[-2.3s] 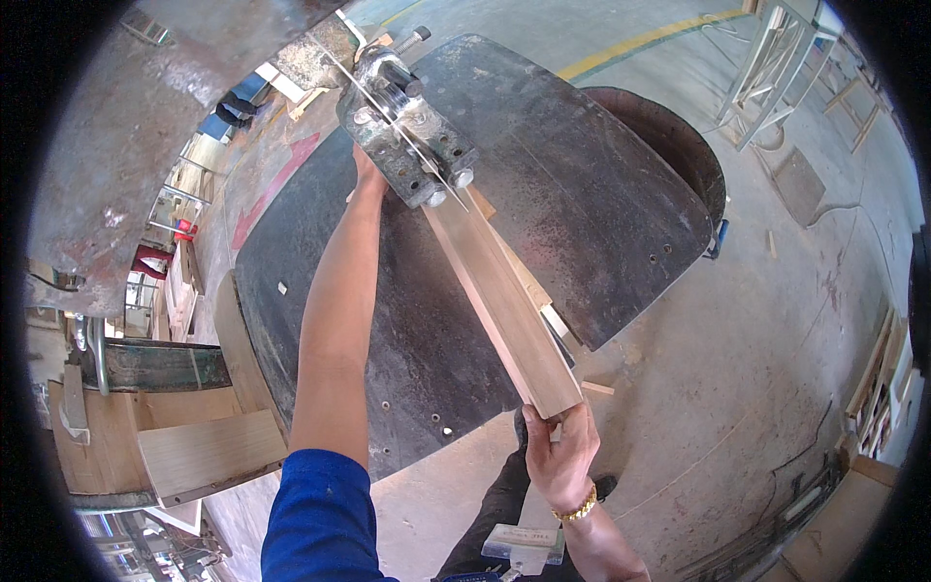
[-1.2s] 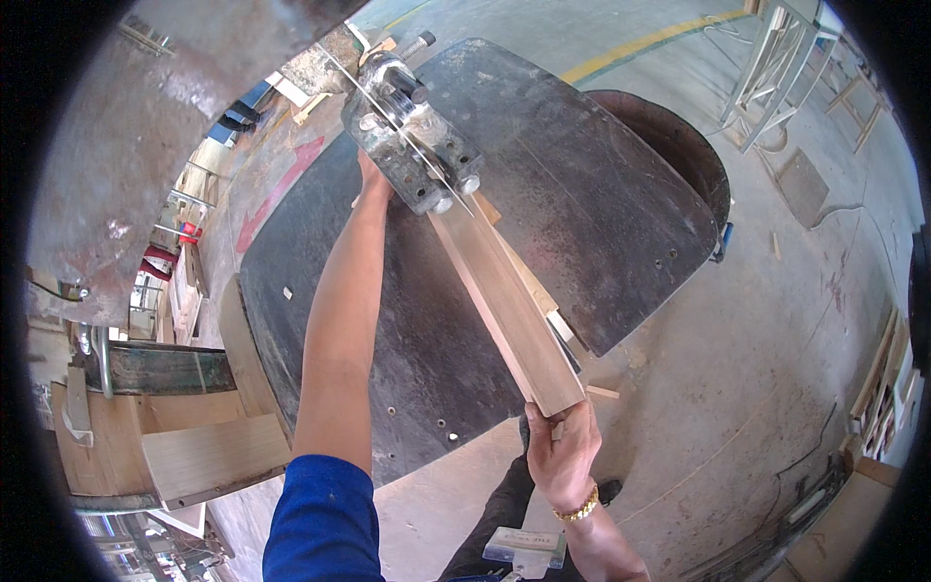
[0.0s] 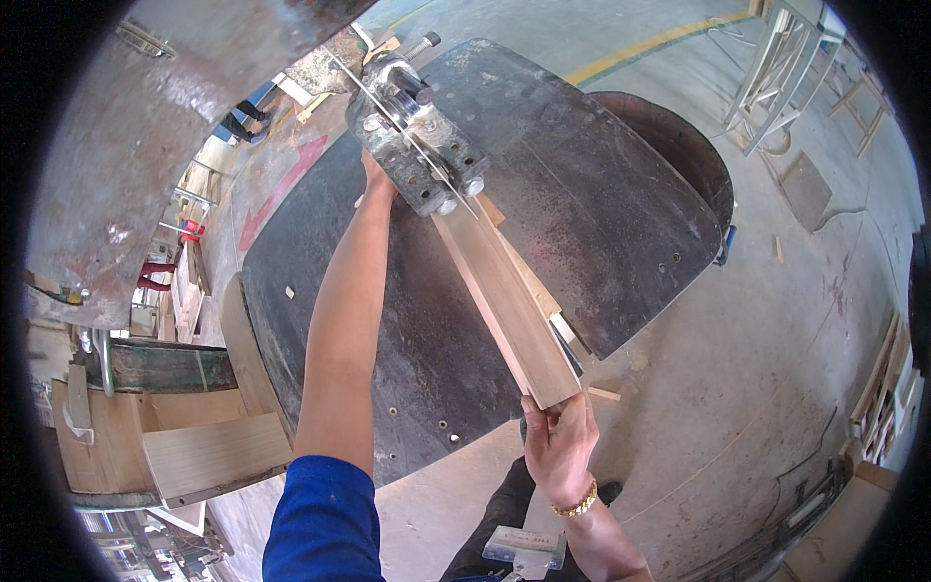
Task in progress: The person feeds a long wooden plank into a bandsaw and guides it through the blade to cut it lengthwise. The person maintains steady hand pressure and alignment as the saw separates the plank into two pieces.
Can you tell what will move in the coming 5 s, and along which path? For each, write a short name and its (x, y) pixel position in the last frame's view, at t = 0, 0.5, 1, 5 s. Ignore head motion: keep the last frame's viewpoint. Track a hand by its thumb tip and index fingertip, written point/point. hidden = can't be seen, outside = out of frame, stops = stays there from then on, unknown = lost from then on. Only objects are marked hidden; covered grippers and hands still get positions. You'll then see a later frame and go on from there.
long wooden plank: (495, 282) (496, 280) (495, 277) (485, 260)
right hand: (525, 401)/(549, 397) (521, 394)/(545, 395) (523, 393)/(545, 393) (504, 367)/(530, 377)

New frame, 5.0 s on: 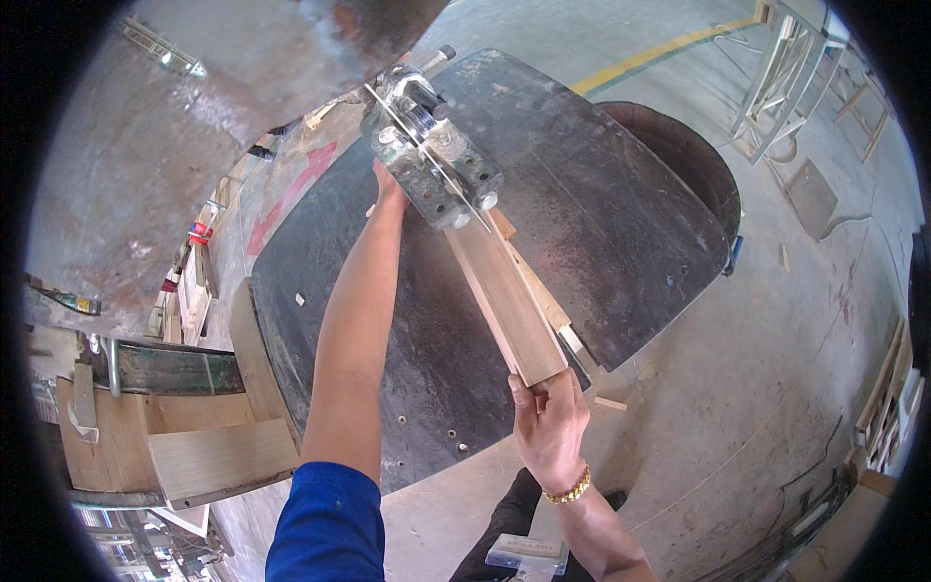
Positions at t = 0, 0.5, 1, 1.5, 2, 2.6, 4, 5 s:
right hand: (511, 378)/(537, 388) (512, 375)/(536, 386) (511, 372)/(536, 382) (508, 369)/(535, 381) (507, 378)/(557, 340) (510, 372)/(559, 336) (520, 375)/(562, 340) (513, 381)/(541, 375)

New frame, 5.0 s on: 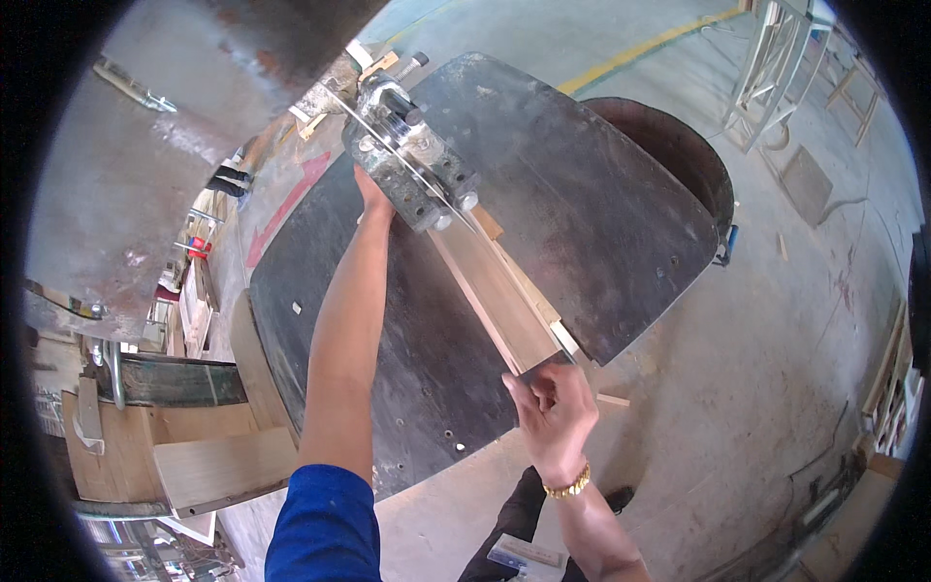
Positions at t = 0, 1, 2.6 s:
right hand: (509, 380)/(537, 374) (508, 367)/(536, 374) (502, 359)/(530, 364)

